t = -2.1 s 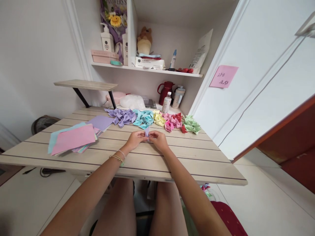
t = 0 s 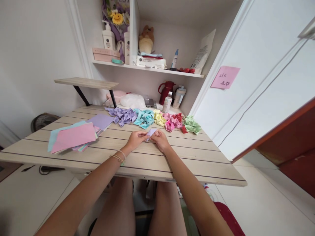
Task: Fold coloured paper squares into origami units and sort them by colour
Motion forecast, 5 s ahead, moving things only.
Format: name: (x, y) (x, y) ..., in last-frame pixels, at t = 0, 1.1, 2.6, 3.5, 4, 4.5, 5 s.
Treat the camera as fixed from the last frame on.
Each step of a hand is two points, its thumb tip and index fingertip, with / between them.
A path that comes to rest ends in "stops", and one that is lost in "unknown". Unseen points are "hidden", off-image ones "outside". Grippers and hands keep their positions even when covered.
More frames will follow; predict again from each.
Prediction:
small folded purple paper: (151, 133) (150, 137) (124, 113) hidden hidden hidden hidden
pink paper square: (74, 137) (74, 137) (74, 137) (97, 132) (151, 128) (148, 131) (141, 133)
left hand: (151, 138)/(150, 136) (150, 138)/(149, 140) (126, 118)/(124, 115) (109, 134)/(105, 125) (143, 128)/(141, 125) (134, 125)/(137, 125) (140, 132)/(135, 125)
right hand: (151, 136)/(156, 134) (151, 135)/(151, 134) (161, 127)/(157, 129) (156, 129)/(155, 129) (153, 132)/(151, 131) (156, 133)/(153, 128) (151, 142)/(143, 135)

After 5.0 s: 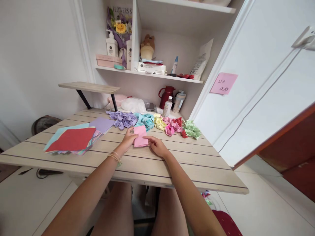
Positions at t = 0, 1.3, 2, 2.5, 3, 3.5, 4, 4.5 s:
pink paper square: (141, 136) (147, 134) (146, 135) (149, 138) (149, 140) (146, 141) stops
left hand: (140, 136)/(135, 128) (145, 140)/(146, 138) (140, 134)/(136, 130) (145, 139)/(144, 134) (147, 143)/(148, 137) (148, 144)/(149, 138) (147, 141)/(145, 136) (146, 139)/(146, 137)
right hand: (150, 146)/(143, 138) (152, 137)/(156, 128) (149, 141)/(151, 130) (154, 135)/(156, 128) (155, 134)/(156, 129) (152, 137)/(150, 135) (152, 138)/(151, 136) (148, 140)/(148, 136)

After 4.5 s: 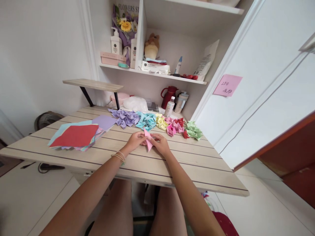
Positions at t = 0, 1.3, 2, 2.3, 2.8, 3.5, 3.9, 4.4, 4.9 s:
right hand: (150, 139)/(150, 135) (147, 144)/(149, 134) (153, 139)/(152, 132) (155, 137)/(152, 132) (157, 136)/(153, 136) (157, 135)/(157, 135) (152, 141)/(152, 136) stops

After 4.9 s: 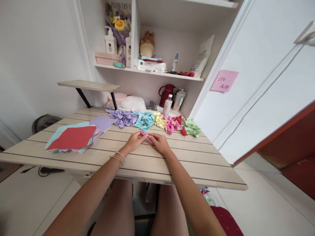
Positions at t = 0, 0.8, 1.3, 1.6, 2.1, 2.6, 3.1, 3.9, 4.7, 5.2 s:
pink paper square: (147, 136) (149, 135) (148, 137) (148, 136) (147, 135) (150, 136) (147, 138) (147, 135) (146, 133) (171, 128)
left hand: (147, 137)/(148, 136) (148, 138)/(147, 135) (146, 136)/(146, 134) (148, 140)/(147, 134) (147, 136)/(147, 136) (149, 139)/(148, 134) (148, 139)/(149, 138) (145, 134)/(145, 131) (144, 133)/(142, 130) (146, 140)/(146, 136)
right hand: (150, 138)/(148, 135) (152, 137)/(151, 135) (152, 136)/(151, 135) (148, 140)/(148, 134) (150, 137)/(147, 136) (153, 137)/(151, 136) (150, 138)/(149, 137) (151, 138)/(149, 138) (151, 136)/(151, 136) (169, 131)/(172, 125)

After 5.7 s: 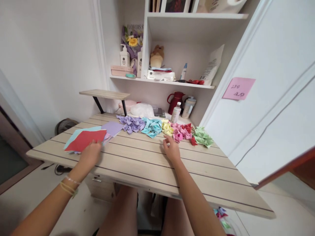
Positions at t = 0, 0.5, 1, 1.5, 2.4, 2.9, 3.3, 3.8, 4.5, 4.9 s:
red paper square: (86, 140) (124, 136) (161, 139) (149, 137) (157, 138) (157, 138) (151, 141) (153, 143) (153, 145) (155, 145)
left hand: (99, 149)/(101, 145) (120, 140)/(119, 138) (152, 139)/(152, 137) (148, 137)/(150, 135) (154, 144)/(154, 142) (155, 144)/(154, 146) (149, 137)/(154, 142) (156, 149)/(156, 143) (156, 149)/(153, 139) (156, 147)/(154, 140)
right hand: (165, 142)/(164, 136) (158, 145)/(156, 140) (167, 138)/(165, 136) (159, 147)/(155, 141) (156, 145)/(157, 146) (159, 142)/(158, 143) (156, 146)/(155, 147) (156, 145)/(159, 142) (157, 143)/(156, 141) (156, 145)/(155, 141)

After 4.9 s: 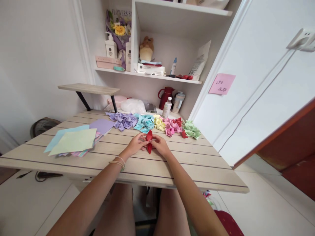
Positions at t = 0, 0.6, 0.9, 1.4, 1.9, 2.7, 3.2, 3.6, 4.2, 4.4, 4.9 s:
red paper square: (149, 141) (148, 138) (147, 140) (149, 140) (147, 141) (149, 141) (148, 144) (145, 141) stops
left hand: (149, 144)/(147, 136) (149, 144)/(147, 134) (146, 144)/(146, 135) (148, 140)/(148, 138) (145, 138)/(145, 136) (148, 139)/(148, 138) (146, 143)/(149, 138) (146, 141)/(148, 138) (144, 139)/(145, 136) (145, 140)/(146, 137) (143, 138)/(144, 136)

